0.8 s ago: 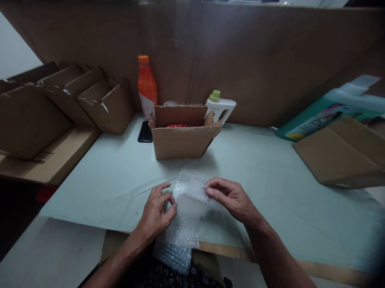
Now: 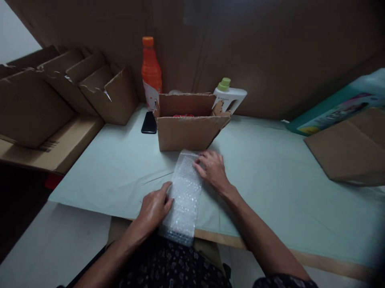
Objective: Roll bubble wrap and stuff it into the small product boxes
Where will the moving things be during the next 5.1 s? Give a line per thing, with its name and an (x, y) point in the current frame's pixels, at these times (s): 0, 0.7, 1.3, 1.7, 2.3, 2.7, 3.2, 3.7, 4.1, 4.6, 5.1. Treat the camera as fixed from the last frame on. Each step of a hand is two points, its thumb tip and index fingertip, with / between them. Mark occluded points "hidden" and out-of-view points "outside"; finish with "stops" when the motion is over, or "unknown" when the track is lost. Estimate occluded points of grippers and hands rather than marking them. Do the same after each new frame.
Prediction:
long bubble wrap strip: (183, 196) (181, 200) (178, 217) (177, 219) (179, 213) (185, 195) (186, 193) (184, 195) (188, 180) (190, 205) (205, 142)
left hand: (169, 199)/(172, 184) (157, 214)/(157, 206) (164, 255)/(167, 252) (161, 251)/(160, 248) (158, 237)/(169, 237) (168, 228)/(182, 217) (176, 207)/(182, 196) (175, 203)/(178, 189) (171, 187)/(164, 174) (188, 208)/(182, 181) (170, 132)/(177, 128)
right hand: (195, 164)/(196, 166) (203, 196)/(199, 187) (203, 259)/(184, 239) (183, 242)/(171, 242) (196, 247)/(183, 231) (195, 223)/(197, 203) (197, 218)/(193, 208) (196, 208)/(192, 197) (193, 192)/(190, 182) (194, 206)/(192, 185) unknown

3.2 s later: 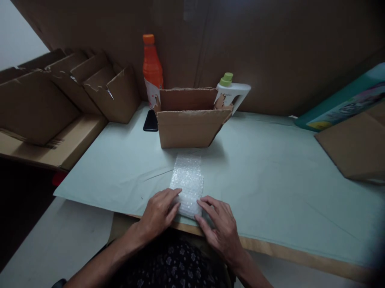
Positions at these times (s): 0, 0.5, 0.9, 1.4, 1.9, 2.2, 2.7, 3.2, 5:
cardboard box with red snack bags: (189, 120) (189, 120) (189, 120) (189, 120) (194, 121) (196, 121) (195, 120) (191, 125) (222, 177)
long bubble wrap strip: (187, 188) (185, 190) (190, 175) (191, 200) (206, 136) (216, 95) (206, 113) stops
left hand: (177, 202)/(183, 191) (175, 198)/(179, 184) (171, 182)/(165, 169) (189, 202)/(183, 176) (170, 126)/(177, 122) (173, 129)/(180, 130) (172, 128)/(179, 127) (174, 137)/(163, 121) (160, 162)/(160, 156)
right hand: (198, 213)/(193, 203) (197, 203)/(193, 192) (194, 187)/(191, 177) (195, 200)/(193, 181) unknown

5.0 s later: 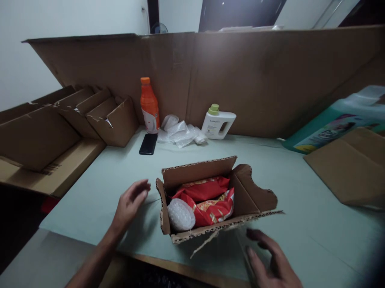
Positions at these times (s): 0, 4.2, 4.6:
cardboard box with white and purple packs: (114, 122) (114, 122) (81, 183)
left hand: (150, 190)/(151, 183) (39, 188)/(38, 179) (64, 201)/(32, 198)
right hand: (245, 244)/(248, 228) (166, 198)/(160, 192) (127, 193)/(125, 167)

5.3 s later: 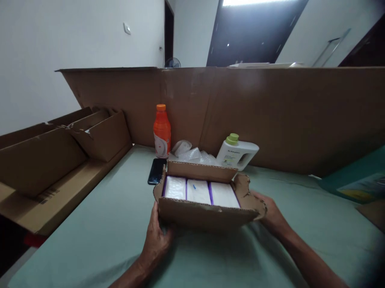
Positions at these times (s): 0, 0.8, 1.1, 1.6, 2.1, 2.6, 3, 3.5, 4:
cardboard box with white and purple packs: (205, 200) (199, 201) (198, 199) (199, 201) (207, 192) (207, 192) (207, 192) (208, 192) (211, 190)
rectangular bubble wrap sheet: (194, 157) (289, 187) (267, 279) (216, 281) (211, 273) (211, 271) (199, 287) outside (191, 285)
left hand: (170, 219)/(158, 199) (171, 221)/(162, 200) (171, 222)/(162, 199) (170, 219)/(166, 198) (184, 260)/(192, 235) (183, 269)/(184, 242) (166, 270)/(167, 245) (176, 204)/(174, 183) (170, 279)/(182, 263)

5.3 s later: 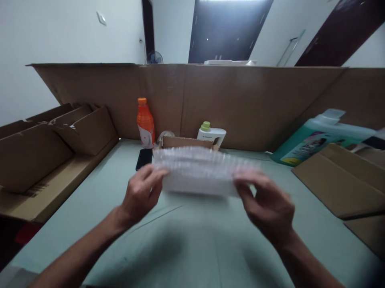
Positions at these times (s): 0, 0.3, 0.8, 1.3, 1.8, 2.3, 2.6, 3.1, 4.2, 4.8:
cardboard box with white and purple packs: (188, 143) (188, 143) (188, 143) (188, 143) (191, 162) (180, 178) (254, 206) (284, 204) (329, 185) (337, 186)
rectangular bubble wrap sheet: (202, 171) (187, 150) stops
left hand: (160, 178)/(171, 173) (167, 147)/(172, 150) (164, 151)/(168, 152) (150, 152)/(152, 146) (168, 167)/(165, 157) (150, 183)/(147, 169) (215, 188)/(210, 174) (244, 212)/(229, 187) (256, 246)/(261, 237) (257, 246)/(261, 237)
right hand: (233, 181)/(227, 178) (211, 150)/(205, 151) (208, 153)/(205, 154) (232, 156)/(229, 156) (207, 178)/(210, 174) (198, 196)/(200, 186) (267, 242)/(279, 226) (288, 240)/(311, 219) (317, 206)/(370, 213) (268, 182)/(282, 170)

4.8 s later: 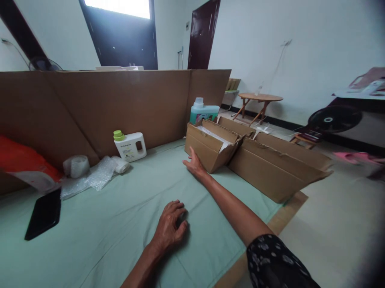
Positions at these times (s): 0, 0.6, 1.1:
cardboard box with white and purple packs: (211, 146) (200, 146) hidden
left hand: (185, 222)/(188, 211) (186, 220)/(187, 211) (91, 282)/(92, 259)
right hand: (184, 161)/(189, 148) (182, 187)/(180, 181) (115, 235)/(110, 224)

